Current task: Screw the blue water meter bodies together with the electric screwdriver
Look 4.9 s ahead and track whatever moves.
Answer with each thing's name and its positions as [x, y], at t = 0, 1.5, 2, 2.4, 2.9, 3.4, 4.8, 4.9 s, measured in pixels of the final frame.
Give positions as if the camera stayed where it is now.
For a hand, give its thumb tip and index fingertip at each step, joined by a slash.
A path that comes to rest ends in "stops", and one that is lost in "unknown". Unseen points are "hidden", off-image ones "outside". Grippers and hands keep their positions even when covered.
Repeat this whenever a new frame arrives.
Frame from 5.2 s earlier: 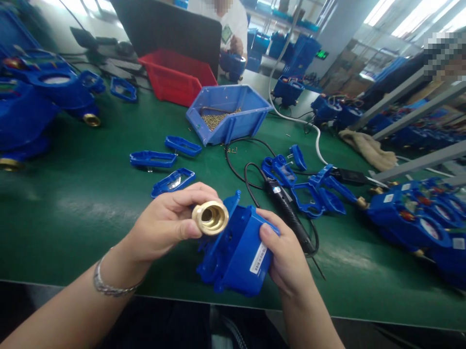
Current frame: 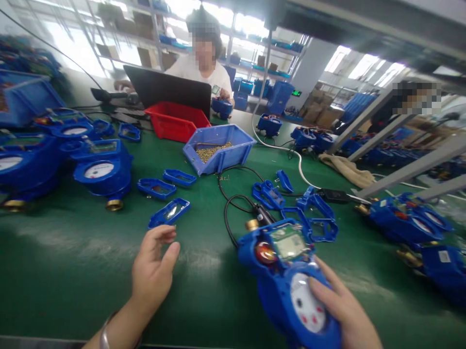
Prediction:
blue water meter with brass fittings: [291, 281] [210, 262] stops
blue meter cover with clear window: [169, 213] [169, 213] [169, 213] [162, 211] [198, 288] [265, 273] [244, 231] [225, 228]
left hand: [176, 241]/[173, 229] [201, 251]/[194, 218] [178, 234]/[179, 214] [156, 223]/[152, 218] [184, 272]/[194, 263] [273, 306]/[255, 219] [177, 217]/[181, 210] [184, 216]/[191, 210]
right hand: [308, 274]/[306, 253] [225, 242]/[218, 235] [239, 237]/[236, 228] [261, 245]/[267, 238] [214, 325]/[217, 257] [287, 271]/[239, 266] [249, 254]/[242, 217] [226, 247]/[232, 206]

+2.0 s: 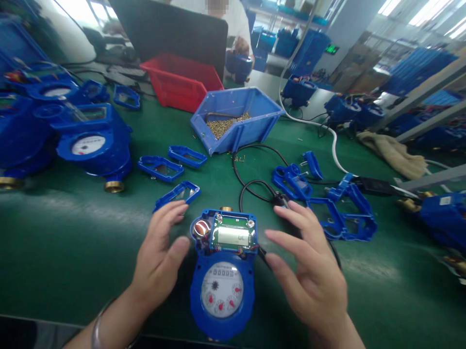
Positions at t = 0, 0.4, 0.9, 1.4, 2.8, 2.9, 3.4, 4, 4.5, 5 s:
blue meter cover with clear window: [178, 197] [168, 198] [216, 346] [313, 317] [283, 254] [249, 240] [226, 232] stops
left hand: [187, 234]/[188, 207] [162, 213]/[158, 206] [195, 332]/[209, 296] outside/[299, 234] [184, 215]/[189, 204] [193, 211]/[202, 201] [188, 207]/[213, 212] [219, 244]/[215, 212] [223, 245]/[218, 214] [224, 247]/[227, 218]
right hand: [268, 249]/[263, 237] [297, 261]/[312, 257] outside/[248, 311] [352, 322]/[275, 307] [298, 301]/[282, 233] [253, 271]/[263, 211] [230, 254]/[231, 206] [233, 258]/[237, 205] [246, 208]/[234, 217] [246, 212]/[236, 220]

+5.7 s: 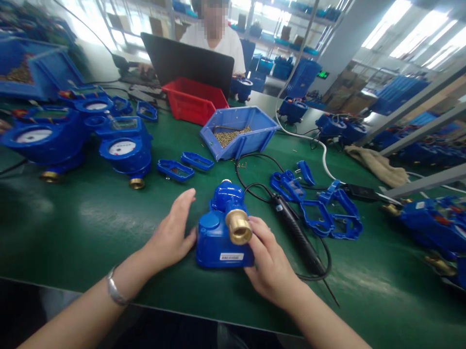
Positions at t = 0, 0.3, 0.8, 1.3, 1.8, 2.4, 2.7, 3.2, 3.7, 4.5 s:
blue water meter with brass fittings: [226, 230] [224, 231] [226, 217] [227, 216] [229, 213] [233, 214] [230, 211] [225, 212] [230, 215] [233, 220]
blue meter cover with clear window: [232, 232] [231, 238] [229, 248] hidden hidden hidden hidden hidden hidden hidden
left hand: [200, 224]/[197, 195] [205, 212]/[223, 225] [208, 194]/[229, 209] [209, 198]/[231, 209] [210, 198]/[232, 208] [213, 200]/[234, 208] [210, 199]/[232, 208] [207, 199]/[229, 207] [211, 204]/[230, 209] [215, 207]/[233, 210]
right hand: [252, 256]/[241, 229] [248, 258]/[240, 234] [253, 247]/[247, 243] [239, 246]/[228, 243] [248, 241]/[240, 235] [253, 238]/[251, 231] [252, 236]/[250, 230] [247, 246]/[235, 234] unknown

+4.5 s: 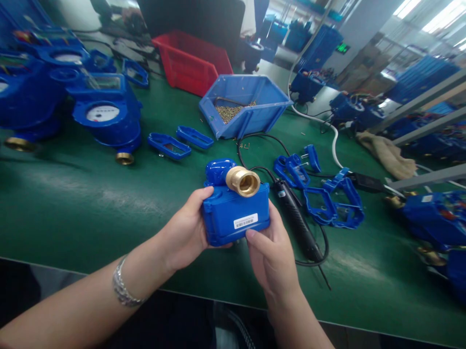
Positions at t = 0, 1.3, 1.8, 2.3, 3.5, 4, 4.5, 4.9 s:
blue water meter with brass fittings: [235, 206] [227, 209] [230, 220] [228, 218] [217, 192] stops
few small brass screws: hidden hidden hidden [243, 137] hidden [253, 160] [239, 181] [234, 176]
left hand: [215, 189]/[234, 193] [213, 199]/[228, 202] [223, 223]/[228, 211] [217, 215]/[226, 209] [205, 187]/[215, 192] stops
right hand: [247, 230]/[258, 193] [250, 231]/[243, 205] [233, 233]/[228, 222] [237, 216]/[232, 212] [236, 145]/[239, 143] [253, 163]/[255, 168] [241, 191]/[239, 191] [241, 195]/[235, 185]

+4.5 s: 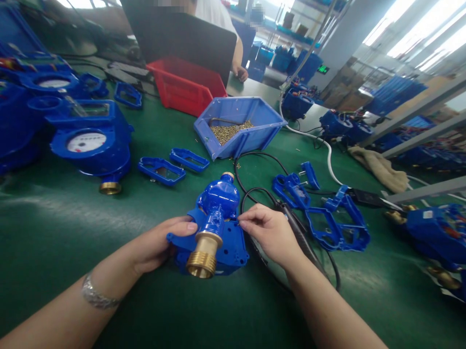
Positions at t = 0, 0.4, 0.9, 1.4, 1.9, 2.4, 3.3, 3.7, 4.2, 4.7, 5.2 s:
few small brass screws: [239, 221] [234, 221] [253, 229] [256, 234] [256, 241] [251, 250] [233, 257] hidden hidden hidden hidden
small brass screw: hidden hidden hidden hidden hidden hidden hidden [233, 165] [238, 166] [229, 226] hidden
left hand: [202, 227]/[213, 227] [202, 227]/[212, 228] [202, 227]/[211, 228] [201, 227]/[210, 228] [202, 227]/[216, 226] [202, 226]/[216, 230] [202, 226]/[211, 230] [202, 226]/[212, 228] [200, 225]/[210, 226] [206, 224]/[215, 223] [218, 227]/[221, 228]
right hand: [240, 222]/[237, 223] [241, 229]/[233, 217] [254, 227]/[259, 222] [256, 229]/[258, 226] [254, 240]/[256, 228] [259, 240]/[255, 235] [244, 254]/[239, 258] [252, 218]/[243, 217] [237, 158]/[238, 160] [249, 210]/[248, 212] [216, 256]/[218, 268]

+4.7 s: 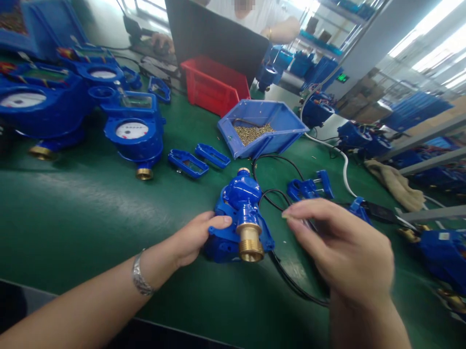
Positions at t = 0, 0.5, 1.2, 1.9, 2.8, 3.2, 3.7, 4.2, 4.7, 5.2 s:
blue water meter with brass fittings: [239, 221] [239, 221] [240, 221] [252, 239] [258, 241] [257, 242] [257, 243] [257, 244] [260, 246] [257, 244]
black corded electric screwdriver: hidden hidden hidden [443, 230] [369, 191] [357, 195] [431, 260] [410, 255] [380, 269] [423, 264]
left hand: [237, 217]/[239, 218] [246, 221]/[245, 223] [246, 222]/[244, 222] [250, 237]/[247, 231] [255, 236]/[252, 228] [254, 235]/[248, 226] unknown
right hand: [285, 208]/[284, 210] [252, 245]/[249, 257] [272, 247]/[261, 247] [406, 233]/[429, 210] [317, 195]/[330, 184] [315, 199]/[328, 188] [459, 234]/outside [379, 252]/[402, 231] [357, 253]/[373, 236] [391, 267]/[409, 226]

